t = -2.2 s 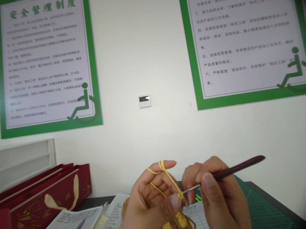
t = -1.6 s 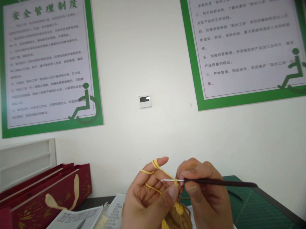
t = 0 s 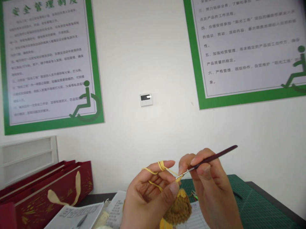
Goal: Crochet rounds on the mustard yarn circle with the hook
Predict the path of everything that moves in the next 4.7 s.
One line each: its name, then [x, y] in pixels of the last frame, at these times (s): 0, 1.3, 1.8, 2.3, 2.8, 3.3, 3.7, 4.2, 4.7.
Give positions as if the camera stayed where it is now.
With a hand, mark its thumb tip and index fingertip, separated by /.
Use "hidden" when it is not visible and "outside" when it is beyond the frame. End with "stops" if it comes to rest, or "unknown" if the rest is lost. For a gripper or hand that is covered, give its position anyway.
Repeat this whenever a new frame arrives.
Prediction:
crochet hook with maroon handle: [206, 161] [212, 159] [223, 165] [235, 184] [228, 201] [229, 189] [192, 163] [206, 170] [211, 178]
mustard crocheted circle with yellow yarn: [178, 207] [178, 207] [180, 209] [179, 207] [178, 200] [174, 197] [176, 201] [175, 196] [178, 206]
left hand: [183, 180]/[172, 164] [183, 179]/[173, 161] [184, 183]/[174, 163] [181, 181]/[173, 164] [183, 182]/[171, 162] [181, 175]/[168, 157] [181, 179]/[173, 168] [178, 175]/[158, 159] [180, 175]/[152, 146]
right hand: [203, 162]/[193, 167] [204, 164]/[195, 168] [206, 174]/[197, 174] [199, 188]/[190, 186] [191, 192]/[187, 191] [196, 178]/[189, 179] [186, 161]/[183, 172] [187, 170]/[183, 171] [188, 174]/[182, 176]

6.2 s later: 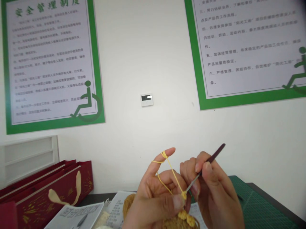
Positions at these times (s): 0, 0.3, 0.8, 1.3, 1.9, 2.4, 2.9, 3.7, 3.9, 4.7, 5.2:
crochet hook with maroon handle: [205, 168] [213, 168] [207, 160] [237, 178] [228, 200] [212, 199] [189, 163] [203, 207] [216, 190] [209, 168] [214, 164]
mustard crocheted circle with yellow yarn: [181, 223] [184, 210] [184, 201] [181, 201] [177, 196] [173, 194] [173, 194] [176, 210] [182, 214] [174, 194] [169, 190]
left hand: [188, 199]/[172, 149] [185, 181]/[164, 149] [183, 179]/[167, 154] [182, 177]/[166, 155] [180, 180]/[162, 152] [178, 171]/[151, 146] [178, 174]/[162, 150] [187, 188]/[173, 158] [187, 193]/[171, 152] [184, 183]/[171, 156] [184, 181]/[172, 161]
right hand: [207, 163]/[197, 176] [196, 173]/[187, 176] [204, 163]/[195, 168] [206, 180]/[195, 180] [190, 188]/[185, 184] [189, 184]/[186, 182] [187, 157]/[186, 176] [186, 188]/[181, 199] [194, 193]/[187, 192] [196, 172]/[187, 175] [207, 168]/[197, 171]

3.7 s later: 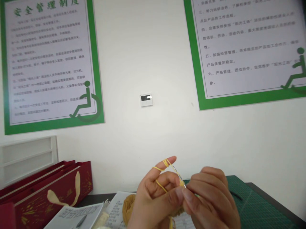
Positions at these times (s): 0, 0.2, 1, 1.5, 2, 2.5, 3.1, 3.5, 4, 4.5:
crochet hook with maroon handle: [203, 207] [217, 190] [209, 168] [214, 163] [226, 207] [202, 205] [229, 174] [202, 172] [226, 192] [197, 167]
mustard crocheted circle with yellow yarn: [177, 210] [183, 213] [175, 194] [170, 190] [169, 190] [172, 190] [167, 187] [168, 187] [183, 203] [171, 191]
left hand: [188, 188]/[173, 158] [188, 192]/[172, 152] [184, 183]/[171, 156] [185, 181]/[172, 161] [181, 179]/[170, 159] [183, 182]/[171, 158] [181, 177]/[167, 157] [182, 176]/[169, 161] [188, 191]/[178, 165] [184, 183]/[173, 182]
right hand: [187, 187]/[182, 199] [195, 192]/[188, 192] [197, 172]/[188, 175] [207, 168]/[197, 171] [196, 198]/[184, 194] [183, 184]/[181, 191] [205, 171]/[195, 175] [183, 171]/[185, 176] [201, 187]/[194, 186] [189, 168]/[183, 176]

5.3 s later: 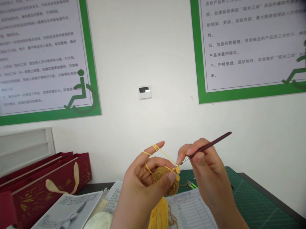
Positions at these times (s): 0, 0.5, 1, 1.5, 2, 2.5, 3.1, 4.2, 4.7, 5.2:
crochet hook with maroon handle: [204, 148] [205, 149] [205, 151] [207, 149] [205, 149] [208, 149] [218, 155] [240, 180] [219, 186] [202, 190]
mustard crocheted circle with yellow yarn: [165, 181] [166, 180] [159, 179] [166, 183] [167, 183] [170, 194] [169, 200] [169, 196] [168, 187] [165, 177]
left hand: [180, 169]/[163, 144] [179, 169]/[164, 143] [177, 165]/[161, 143] [179, 169]/[166, 146] [177, 170]/[166, 146] [178, 174]/[168, 148] [178, 175]/[170, 150] [178, 172]/[168, 148] [178, 172]/[164, 143] [177, 162]/[146, 137]
right hand: [197, 149]/[190, 155] [196, 150]/[190, 155] [189, 151]/[184, 157] [193, 150]/[188, 156] [195, 150]/[190, 156] [202, 152]/[194, 156] [206, 163]/[198, 165] [199, 176]/[190, 175] [179, 180]/[178, 178] [182, 173]/[180, 171]

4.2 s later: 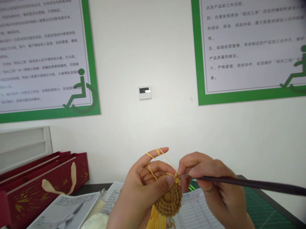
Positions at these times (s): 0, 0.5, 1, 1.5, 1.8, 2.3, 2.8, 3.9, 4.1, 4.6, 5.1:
crochet hook with maroon handle: [239, 183] [218, 188] [201, 192] [186, 153] [192, 156] [193, 158] [222, 191] [199, 152] [205, 151] [209, 152] [211, 153]
mustard crocheted circle with yellow yarn: [168, 198] [167, 189] [164, 178] [163, 182] [166, 188] [164, 185] [177, 197] [166, 186] [166, 186] [164, 184] [164, 190]
left hand: [177, 174]/[168, 150] [177, 173]/[164, 145] [176, 164]/[146, 138] [175, 164]/[158, 141] [176, 164]/[159, 139] [178, 166]/[149, 137] [185, 178]/[170, 146] [182, 171]/[167, 147] [182, 170]/[168, 148] [180, 168]/[167, 150] [180, 171]/[169, 151]
right hand: [199, 178]/[189, 177] [179, 182]/[178, 179] [181, 175]/[179, 173] [185, 145]/[180, 162] [182, 151]/[182, 165] [183, 153]/[183, 165] [191, 182]/[186, 180] [196, 151]/[187, 158] [200, 153]/[192, 158] [198, 152]/[191, 157] [200, 155]/[192, 158]

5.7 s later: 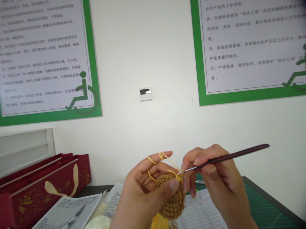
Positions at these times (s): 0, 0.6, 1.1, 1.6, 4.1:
crochet hook with maroon handle: [224, 158] [235, 166] [220, 158] [216, 157] [231, 163]
right hand: [205, 163]/[199, 166] [208, 169]/[200, 170] [204, 163]/[197, 163] [202, 161]/[195, 163] [208, 162]/[199, 169]

